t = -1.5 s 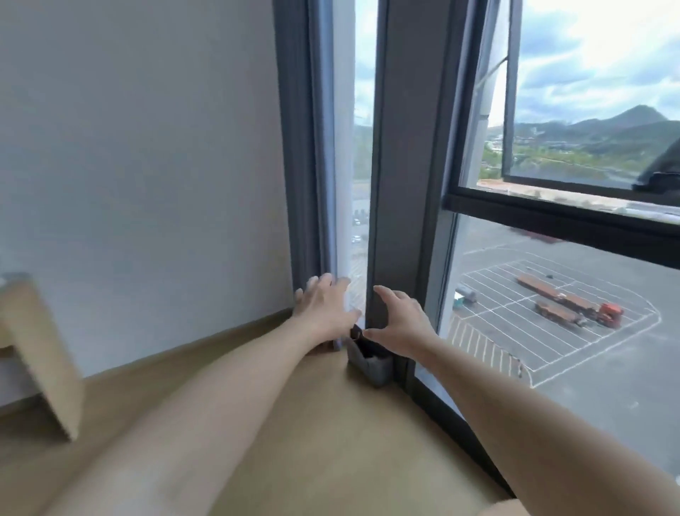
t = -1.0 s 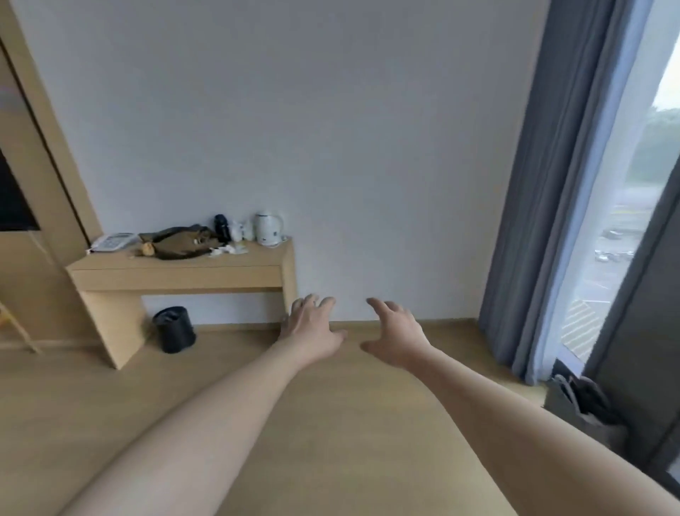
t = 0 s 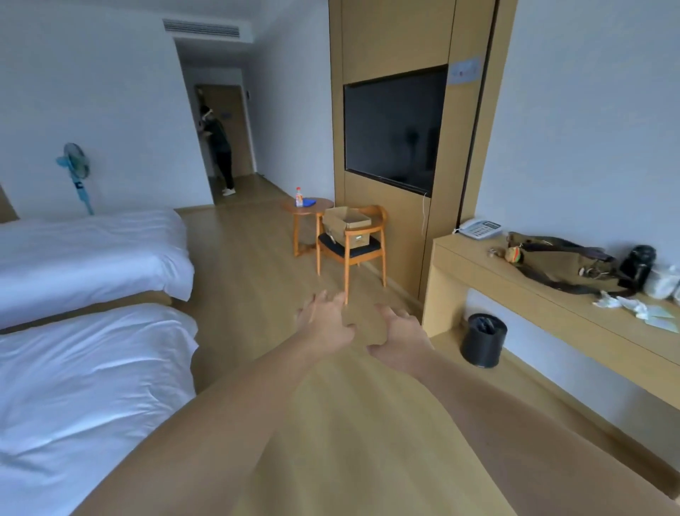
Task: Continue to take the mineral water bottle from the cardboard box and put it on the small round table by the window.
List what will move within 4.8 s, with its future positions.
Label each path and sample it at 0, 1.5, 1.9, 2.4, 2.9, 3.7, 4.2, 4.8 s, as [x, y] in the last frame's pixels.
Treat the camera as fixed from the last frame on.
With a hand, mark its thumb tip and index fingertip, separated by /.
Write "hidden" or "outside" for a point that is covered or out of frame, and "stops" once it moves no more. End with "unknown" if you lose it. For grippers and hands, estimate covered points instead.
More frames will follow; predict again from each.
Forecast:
left hand: [357, 323]/[344, 293] [324, 213]/[321, 208] [322, 207]/[320, 202] [321, 198]/[321, 194] [333, 204]/[334, 202] [345, 216]/[349, 216] [344, 225]/[353, 223] [345, 224]/[353, 222]
right hand: [369, 348]/[377, 302] [329, 217]/[334, 206] [327, 211]/[331, 202] [325, 203]/[331, 198] [338, 209]/[344, 208] [353, 220]/[359, 221] [353, 228]/[361, 227] [354, 228]/[360, 226]

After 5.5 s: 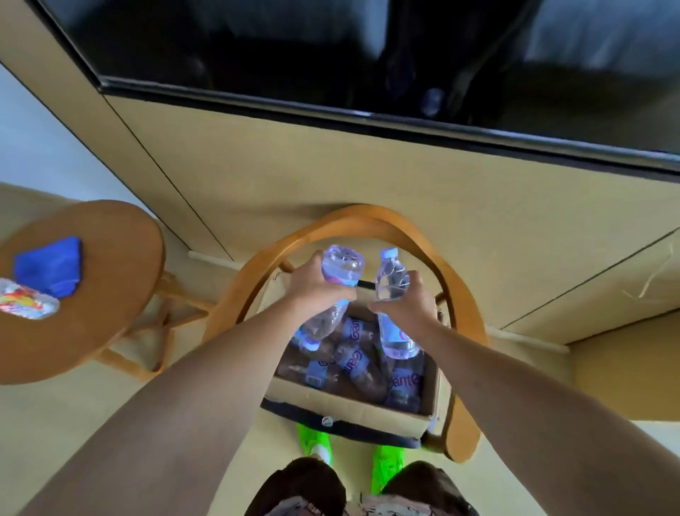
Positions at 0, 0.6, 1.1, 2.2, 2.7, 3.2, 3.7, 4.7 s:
clear water bottle with blue cap: [329, 296] [434, 288] outside hidden hidden hidden hidden hidden
clear water bottle with blue cap: [395, 304] [526, 317] outside hidden hidden hidden hidden hidden
left hand: [356, 296]/[339, 266] [508, 289]/[469, 244] unknown
right hand: [370, 305]/[399, 282] [494, 286]/[558, 280] outside unknown

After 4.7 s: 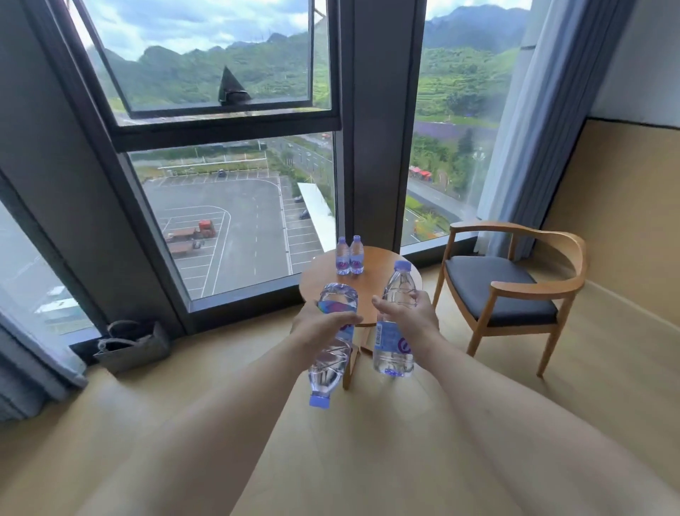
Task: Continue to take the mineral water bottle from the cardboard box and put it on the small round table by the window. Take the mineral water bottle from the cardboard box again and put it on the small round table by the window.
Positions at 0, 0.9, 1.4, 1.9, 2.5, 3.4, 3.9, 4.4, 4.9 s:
clear water bottle with blue cap: [333, 342] [326, 254] [348, 244] [375, 244] [374, 250] [373, 247] [371, 248] [371, 248] hidden
clear water bottle with blue cap: [396, 321] [361, 251] [379, 239] [399, 250] [391, 254] [385, 247] [386, 250] [386, 250] hidden
left hand: [366, 315]/[336, 308] [340, 244]/[331, 248] [359, 237]/[355, 241] [381, 240]/[373, 239] [373, 245]/[374, 240] [371, 237]/[377, 236] [358, 193]/[359, 185] [320, 173]/[306, 162] [250, 210]/[222, 199]
right hand: [374, 294]/[402, 289] [351, 230]/[367, 239] [373, 221]/[383, 229] [392, 237]/[405, 241] [385, 246]/[394, 247] [383, 240]/[390, 236] [368, 196]/[376, 185] [326, 181]/[322, 163] [268, 218]/[239, 193]

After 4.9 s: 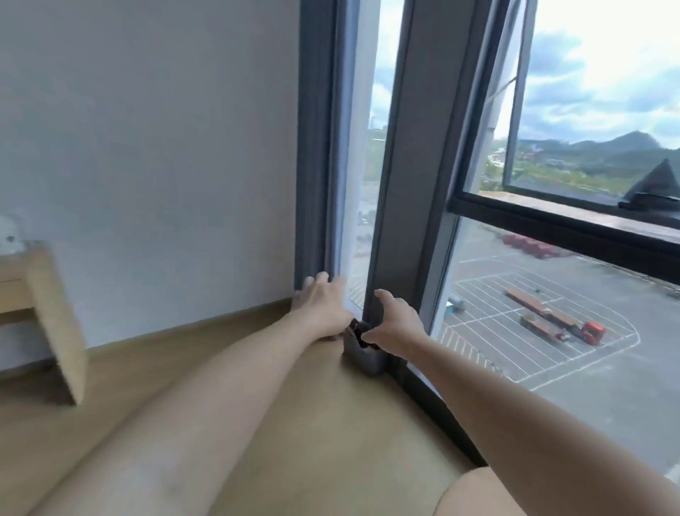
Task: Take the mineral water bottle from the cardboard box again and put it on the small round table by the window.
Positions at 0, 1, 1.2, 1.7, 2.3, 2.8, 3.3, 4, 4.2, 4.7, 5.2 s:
left hand: [349, 311]/[341, 281] outside outside outside unknown
right hand: [363, 338]/[375, 290] outside outside outside unknown

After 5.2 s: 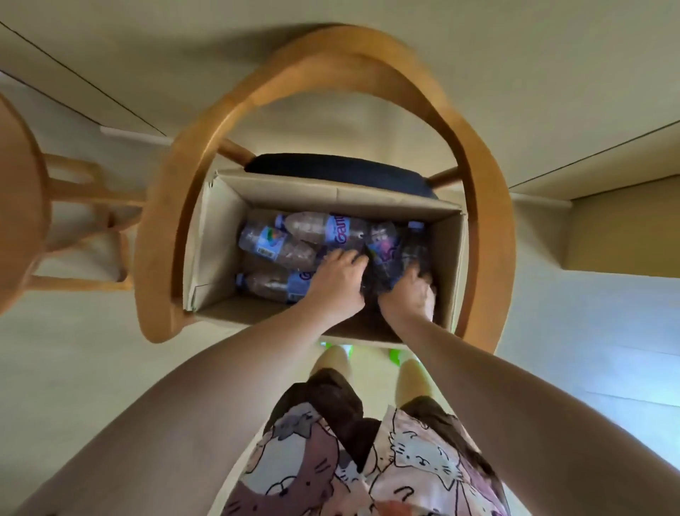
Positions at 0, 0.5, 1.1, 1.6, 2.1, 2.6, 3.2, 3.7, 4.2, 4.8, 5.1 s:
clear water bottle with blue cap: [351, 270] [348, 277] [330, 272] [369, 260] outside hidden hidden hidden hidden hidden hidden
clear water bottle with blue cap: [414, 255] [414, 262] [398, 263] [442, 294] outside hidden hidden hidden hidden hidden hidden
left hand: [357, 293]/[361, 260] [362, 277]/[367, 261] [326, 289]/[333, 258] [402, 290]/[381, 259] outside unknown
right hand: [381, 290]/[416, 263] [386, 276]/[426, 254] [370, 286]/[417, 261] [414, 305]/[425, 285] outside unknown

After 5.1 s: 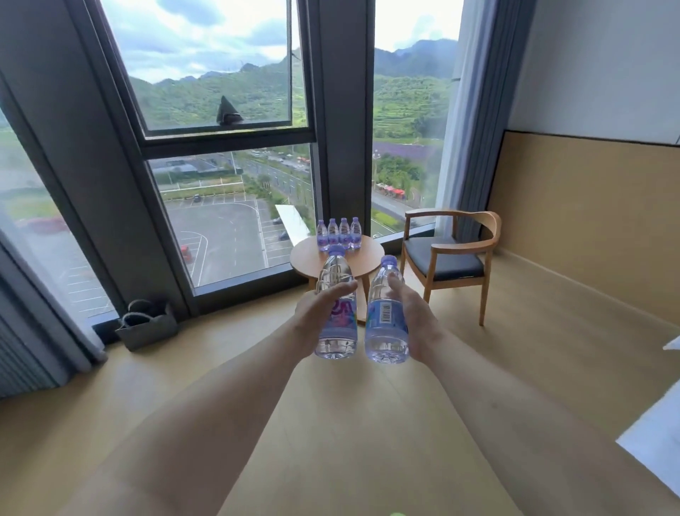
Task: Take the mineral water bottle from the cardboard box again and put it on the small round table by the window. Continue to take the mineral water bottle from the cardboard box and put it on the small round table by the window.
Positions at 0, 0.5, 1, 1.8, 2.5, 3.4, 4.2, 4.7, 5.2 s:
clear water bottle with blue cap: [336, 304] [332, 229] [320, 208] [323, 212] [327, 233] [328, 235] hidden hidden hidden
clear water bottle with blue cap: [387, 312] [365, 227] [344, 209] [337, 212] [340, 228] [338, 228] [335, 214] hidden hidden
left hand: [361, 287]/[348, 293] [347, 209]/[337, 222] [327, 188]/[326, 201] [332, 207]/[327, 207] [331, 235]/[327, 231] [331, 237]/[324, 232] [302, 215]/[292, 213] [226, 239]/[207, 237] [166, 337]/[133, 349]
right hand: [384, 279]/[380, 294] [360, 213]/[358, 223] [344, 199]/[342, 206] [333, 212]/[341, 215] [335, 232]/[344, 231] [333, 233]/[342, 231] [308, 216]/[313, 207] [237, 242]/[226, 228] [178, 335]/[132, 325]

